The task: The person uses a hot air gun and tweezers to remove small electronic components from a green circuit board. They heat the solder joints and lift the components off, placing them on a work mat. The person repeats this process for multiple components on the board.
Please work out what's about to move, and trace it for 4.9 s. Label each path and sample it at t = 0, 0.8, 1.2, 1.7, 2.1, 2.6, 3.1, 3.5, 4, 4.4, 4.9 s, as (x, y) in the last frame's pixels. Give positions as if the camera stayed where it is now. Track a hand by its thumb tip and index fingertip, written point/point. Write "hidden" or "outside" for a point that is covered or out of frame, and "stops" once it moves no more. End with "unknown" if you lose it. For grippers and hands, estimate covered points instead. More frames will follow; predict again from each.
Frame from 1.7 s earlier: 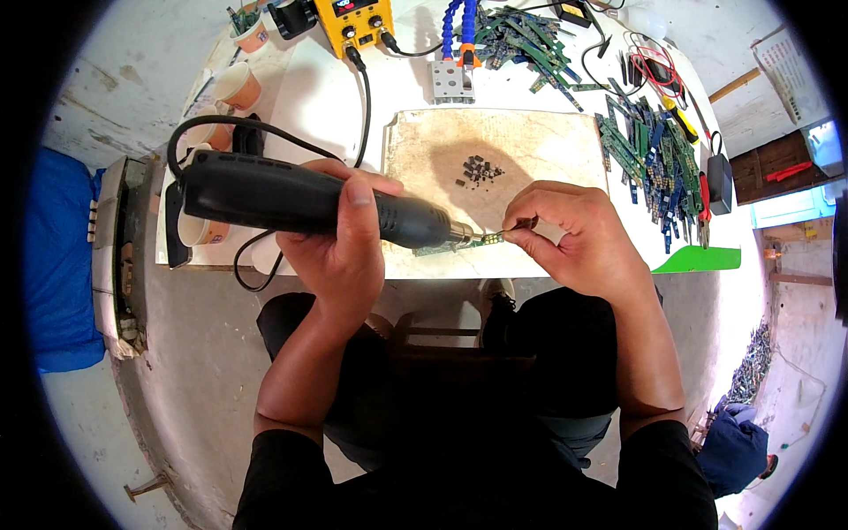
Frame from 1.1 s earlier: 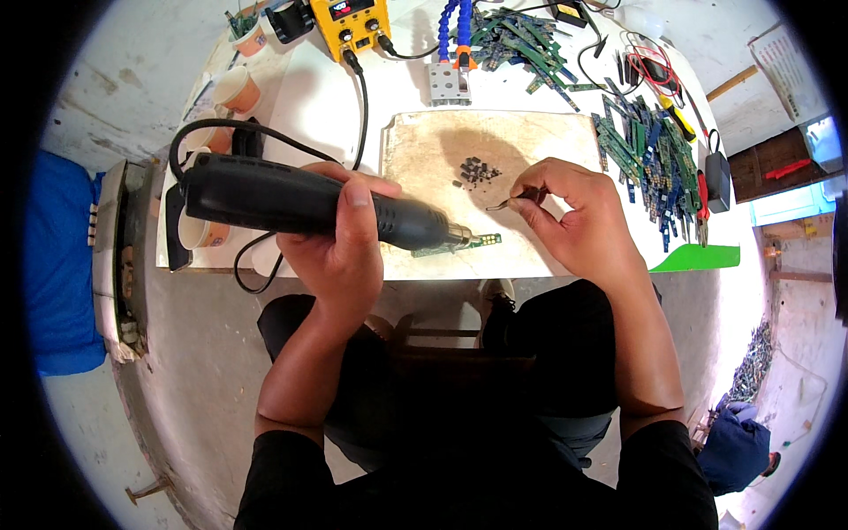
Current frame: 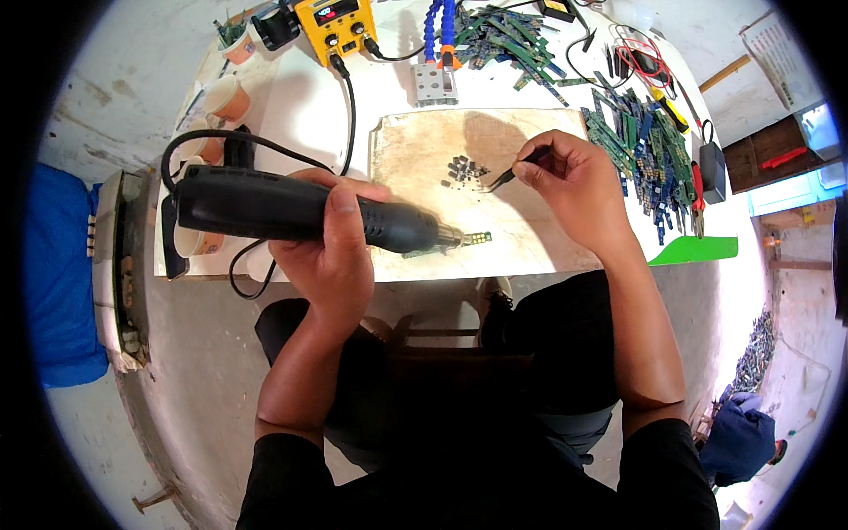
black hot air gun: (310, 212) (329, 218) stops
black curved tweezers: (521, 164) (533, 225) stops
left hand: (340, 185)/(346, 182) (364, 196)/(352, 183) (363, 196)/(349, 182) (363, 199)/(348, 182) (357, 197)/(348, 182) (365, 199)/(351, 183) (369, 198)/(352, 183) (372, 200)/(351, 184) (372, 201)/(354, 183) (369, 198)/(352, 184) (365, 200)/(348, 185)
right hand: (522, 173)/(525, 167) (532, 233)/(536, 221) (531, 234)/(535, 224) (533, 231)/(537, 221) (534, 232)/(538, 223) (532, 237)/(533, 229) stops

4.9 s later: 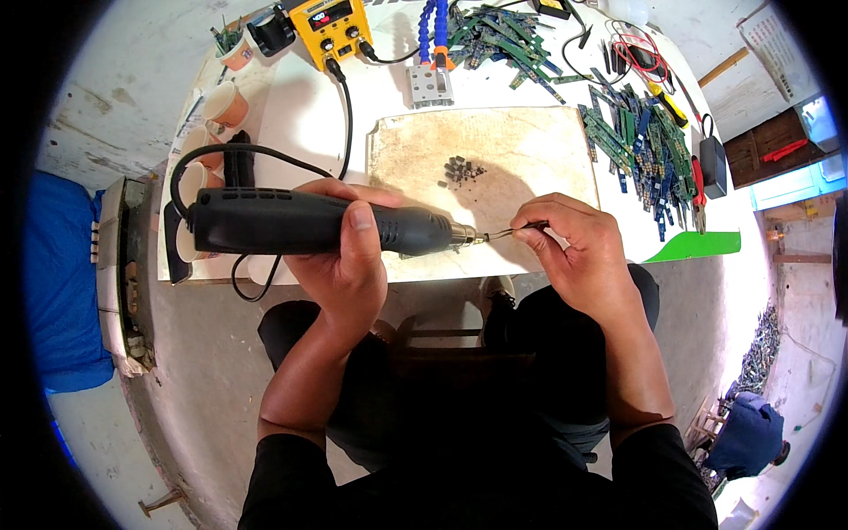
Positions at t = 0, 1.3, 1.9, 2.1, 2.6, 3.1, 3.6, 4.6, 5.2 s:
black hot air gun: (326, 224) (305, 219) (283, 212) (284, 204) (276, 207) (271, 210) (272, 207) (285, 207) (290, 207)
black curved tweezers: (526, 228) (518, 177) (510, 209) (498, 260) (473, 288) (462, 276) (474, 278) (613, 48) (612, 106)
left hand: (360, 203)/(343, 188) (316, 193)/(317, 181) (291, 186)/(299, 178) (296, 180)/(303, 173) (295, 177)/(302, 176) (279, 181)/(293, 176) (289, 179)/(298, 179) (300, 179)/(305, 178) (294, 180)/(307, 172)
right hand: (523, 235)/(526, 225) (523, 180)/(524, 173) (522, 220)/(521, 208) (503, 270)/(505, 255) (493, 296)/(488, 294) (477, 284)/(473, 282) (488, 287)/(490, 283) (616, 43)/(617, 48) (615, 125)/(614, 122)

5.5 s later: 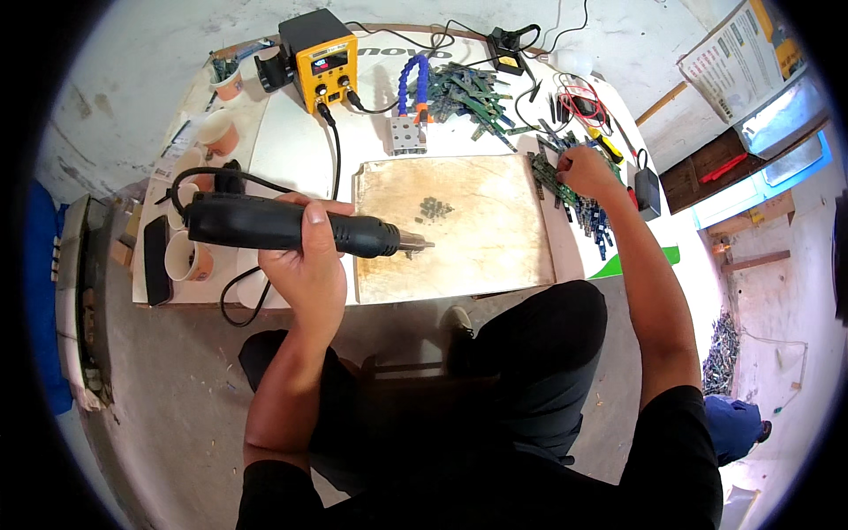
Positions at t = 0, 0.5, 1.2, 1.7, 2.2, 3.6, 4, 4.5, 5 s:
black hot air gun: (301, 228) (276, 237) (283, 230) (279, 232) (288, 234) (298, 236) (285, 234) stops
black curved tweezers: (558, 155) (536, 187) (484, 259) (520, 203) (523, 240) (468, 231) (462, 235) (442, 247) (441, 247)
green circuit board strip: hidden (492, 228) (442, 263) stops
left hand: (308, 204)/(315, 198) (283, 209)/(279, 197) (291, 201)/(297, 195) (284, 202)/(292, 201) (301, 205)/(300, 203) (323, 211)/(315, 210) (309, 206)/(301, 201) stops
right hand: (563, 175)/(564, 173) (511, 231)/(508, 224) (471, 268)/(472, 261) (520, 166)/(498, 174) (526, 178)/(495, 199) (473, 237)/(467, 227) (466, 243)/(462, 230) (449, 251)/(448, 244) (448, 252)/(444, 244)

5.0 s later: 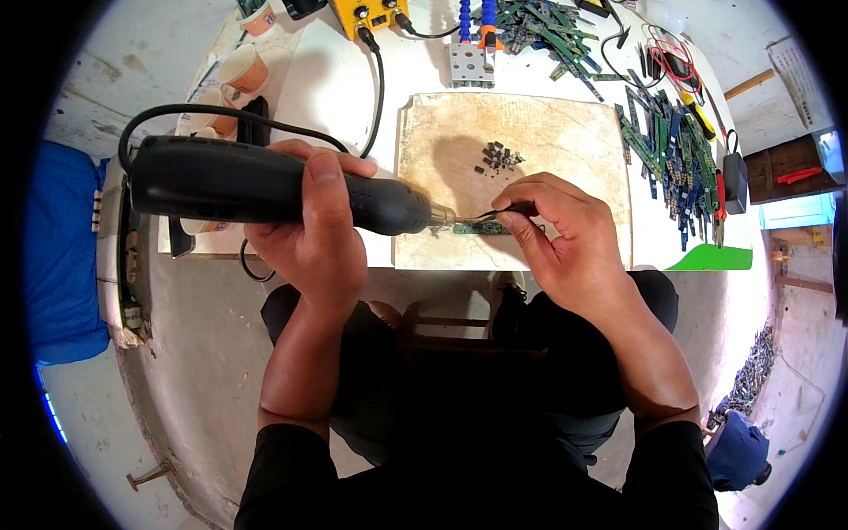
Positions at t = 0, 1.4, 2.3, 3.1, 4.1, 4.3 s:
black curved tweezers: (504, 209) hidden (505, 208) (505, 208) (525, 191) (506, 212)

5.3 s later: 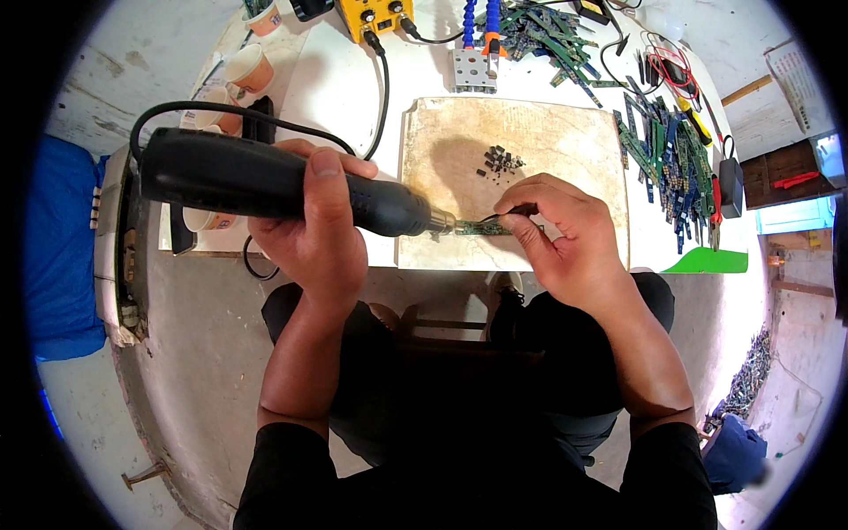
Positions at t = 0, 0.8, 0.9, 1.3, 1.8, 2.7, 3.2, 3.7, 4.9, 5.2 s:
black hot air gun: (294, 185) (302, 181) (303, 180) (307, 177) (306, 176) (305, 180) (311, 181) (311, 181) (313, 181) (320, 183)
left hand: (326, 153)/(323, 150) (338, 152)/(335, 148) (339, 152)/(336, 148) (344, 150)/(342, 149) (343, 147)/(346, 150) (339, 150)/(341, 150) (350, 153)/(349, 154) (349, 152)/(350, 153) (353, 153)/(357, 160) (361, 153)/(365, 160)
right hand: (512, 221)/(511, 214) (516, 218)/(514, 212) (516, 217)/(515, 212) (516, 216)/(515, 211) (516, 216)/(515, 211) (530, 211)/(528, 202) (525, 220)/(523, 212) stops

